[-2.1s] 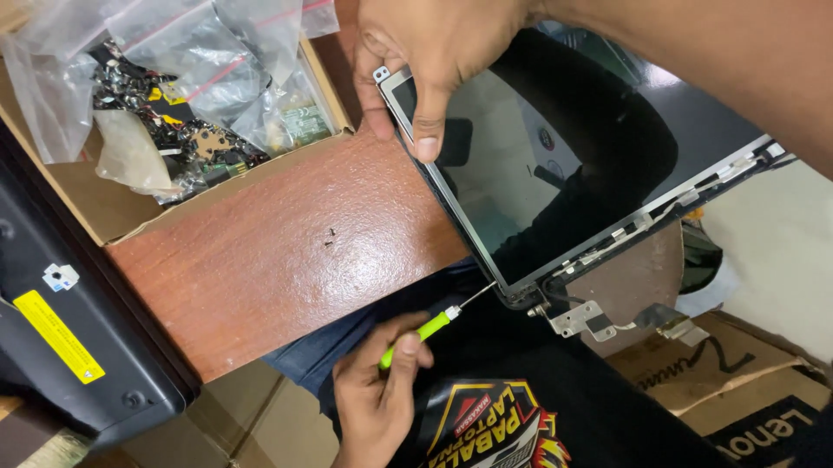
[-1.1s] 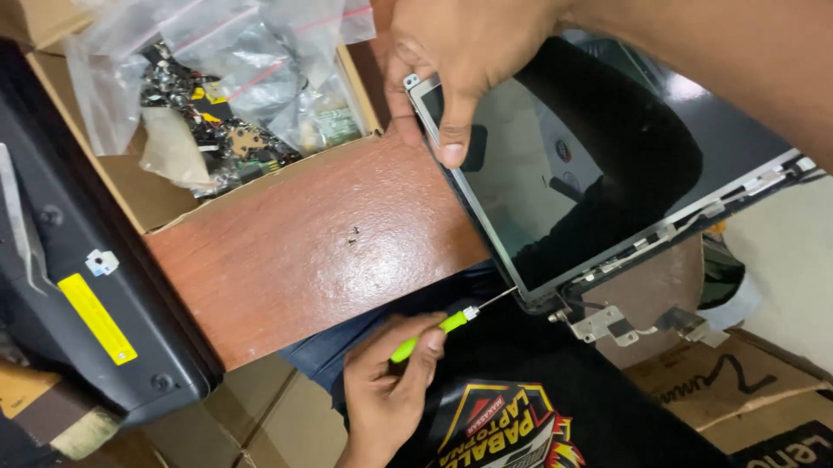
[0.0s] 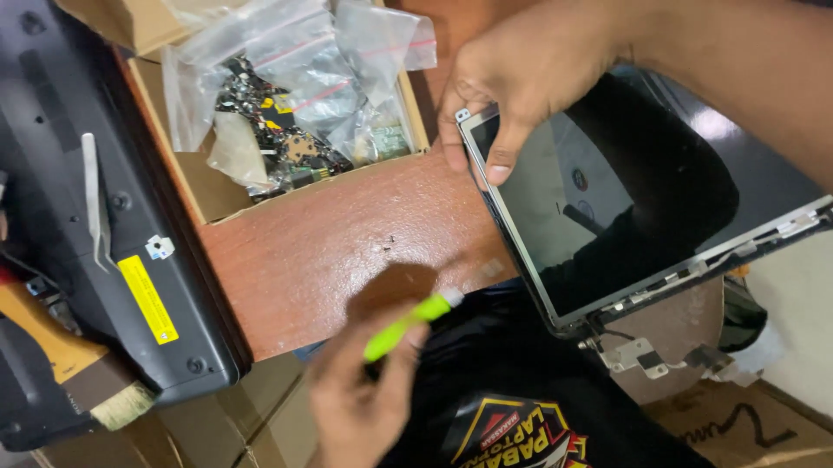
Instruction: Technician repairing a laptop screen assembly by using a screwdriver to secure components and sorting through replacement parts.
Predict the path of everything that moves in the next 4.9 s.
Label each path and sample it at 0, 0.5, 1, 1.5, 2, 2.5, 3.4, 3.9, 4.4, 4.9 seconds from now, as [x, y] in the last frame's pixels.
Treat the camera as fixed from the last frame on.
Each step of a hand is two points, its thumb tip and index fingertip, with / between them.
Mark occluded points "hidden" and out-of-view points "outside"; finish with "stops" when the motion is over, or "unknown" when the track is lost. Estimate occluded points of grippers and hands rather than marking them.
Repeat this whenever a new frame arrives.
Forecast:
lime green screwdriver: [427, 311] [384, 194] [389, 191] [388, 193] [397, 196] [391, 191] [402, 197] [438, 280] [512, 361] [510, 366]
laptop screen assembly: [644, 175] [660, 141] [660, 141] [667, 142] [667, 141] [644, 170] [648, 176] [664, 159] [656, 154] [652, 169]
left hand: [419, 326]/[415, 301] [370, 206]/[376, 194] [378, 200]/[384, 192] [386, 206]/[386, 185] [388, 206]/[398, 215] [391, 200]/[390, 185] [404, 212]/[399, 189] [428, 304]/[413, 282] [510, 381]/[502, 361] [514, 374]/[512, 357]
right hand: [491, 187]/[467, 174] [489, 187]/[469, 185] [487, 188]/[469, 184] [484, 191]/[468, 188] [484, 187]/[470, 186] [483, 189]/[469, 185] [486, 187]/[464, 181] [504, 179]/[459, 108] [522, 157]/[494, 107] [513, 147]/[496, 69]

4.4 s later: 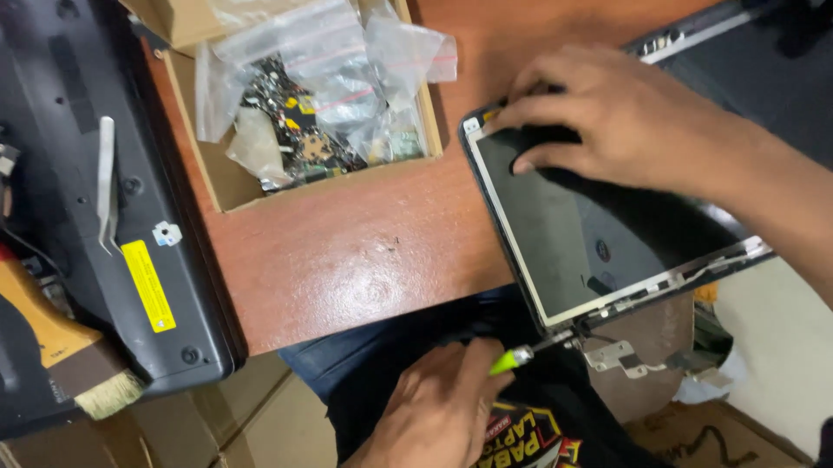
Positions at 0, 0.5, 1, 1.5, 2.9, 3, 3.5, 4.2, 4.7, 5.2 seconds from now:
lime green screwdriver: [509, 361] [505, 367] [481, 313] [461, 327] [339, 340] [339, 340] [448, 301] [489, 290] hidden hidden
laptop screen assembly: [653, 169] [647, 179] [656, 161] [663, 163] [635, 132] stops
tiny dark screw: [393, 248] [393, 248] [393, 248] [393, 248] hidden hidden [540, 252] hidden hidden hidden
left hand: [507, 381]/[499, 361] [509, 375]/[507, 359] [515, 339]/[517, 297] [494, 372]/[508, 293] [323, 372]/[309, 336] [317, 371]/[304, 340] [447, 336]/[448, 315] [465, 289]/[453, 322] [466, 283]/[480, 291] [554, 297]/[547, 302]
right hand: [526, 169]/[503, 121] [518, 159]/[507, 87] [510, 101]/[504, 50] [488, 108]/[492, 89] [445, 220]/[444, 226] [476, 225]/[484, 246] [541, 256]/[520, 254] [538, 263]/[496, 249] [549, 274]/[486, 261] [533, 288]/[509, 280]

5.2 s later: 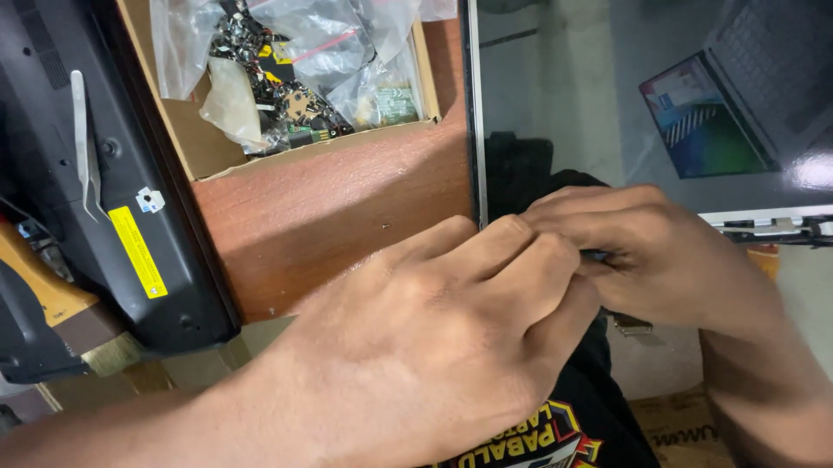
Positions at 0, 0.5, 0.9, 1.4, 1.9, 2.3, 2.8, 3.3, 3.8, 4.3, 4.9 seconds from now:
left hand: [554, 288]/[546, 292] [521, 288]/[529, 290] [514, 282]/[510, 302] [533, 307]/[534, 310] [552, 275]/[563, 261] [549, 270]/[552, 261] [537, 315]/[529, 330] [556, 343]/[549, 338] [558, 286]/[549, 271] [501, 304]/[496, 308] [292, 273]/[379, 230]
right hand: [539, 270]/[513, 257] [539, 281]/[497, 245] [527, 275]/[491, 244] [509, 272]/[501, 257] [534, 273]/[516, 262] [521, 270]/[529, 273] [508, 253]/[492, 240] [511, 269]/[496, 260] [512, 264]/[499, 275] [508, 263]/[492, 263] [485, 264]/[488, 203]

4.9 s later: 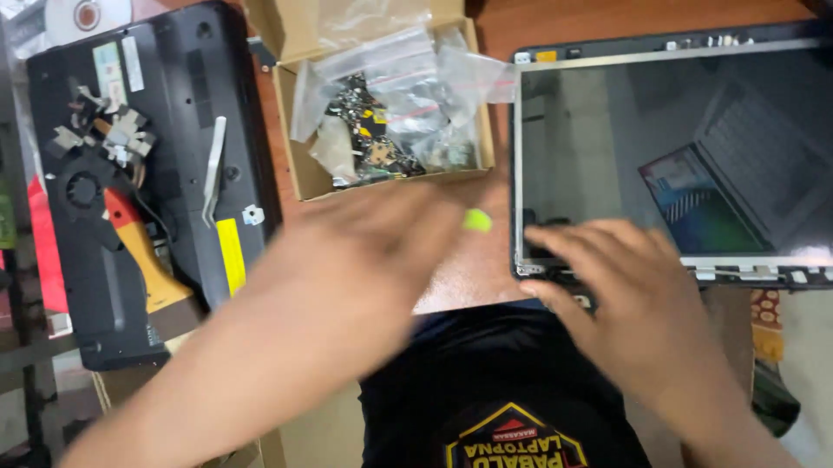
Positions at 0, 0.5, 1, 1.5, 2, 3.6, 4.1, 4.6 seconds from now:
lime green screwdriver: [476, 220] [263, 304] [364, 324] [452, 335] [553, 278] hidden hidden hidden
tiny dark screw: [432, 246] [430, 242] [449, 303] [532, 330] hidden hidden hidden hidden
left hand: [391, 271]/[463, 242] [248, 318]/[242, 311] [328, 330]/[343, 333] [424, 356]/[433, 338] [498, 291]/[498, 295] [605, 309]/[591, 306] [627, 326]/[598, 334] [593, 289]/[571, 319]
right hand: [522, 290]/[525, 243] [439, 248]/[444, 244] [451, 316]/[456, 304] [536, 347]/[537, 318] [565, 303]/[561, 268] [558, 277]/[549, 288] [557, 286]/[520, 299] [562, 273]/[535, 287]

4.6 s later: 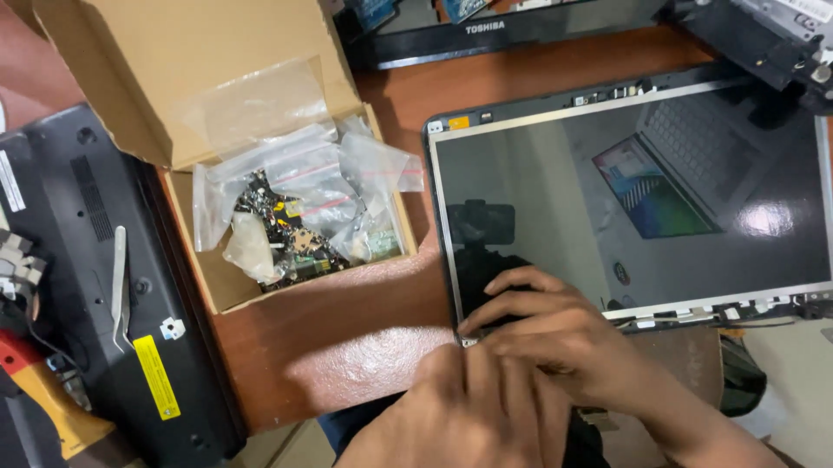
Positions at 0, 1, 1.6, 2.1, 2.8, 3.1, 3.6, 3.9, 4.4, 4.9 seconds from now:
lime green screwdriver: hidden hidden [454, 374] [426, 416] [489, 257] [450, 351] [364, 376] [337, 320] [322, 306] [303, 330]
laptop screen assembly: [631, 208] [631, 208] [624, 225] [606, 273] [623, 310] [593, 285] [564, 287] [551, 282] [549, 259] [570, 274]
left hand: [527, 381]/[513, 408] [512, 393]/[504, 408] [436, 391]/[420, 389] [466, 426]/[429, 341] [478, 278]/[481, 217] [473, 354]/[446, 263] [369, 371]/[374, 345] [333, 327]/[345, 301] [316, 307]/[334, 281] [318, 325]/[288, 301]
right hand: [493, 369]/[475, 371] [497, 363]/[475, 368] [786, 248]/outside [717, 408]/[709, 391] [566, 460]/[558, 412] [504, 424]/[438, 418] outside outside [572, 378]/[562, 429] [549, 402]/[536, 452]

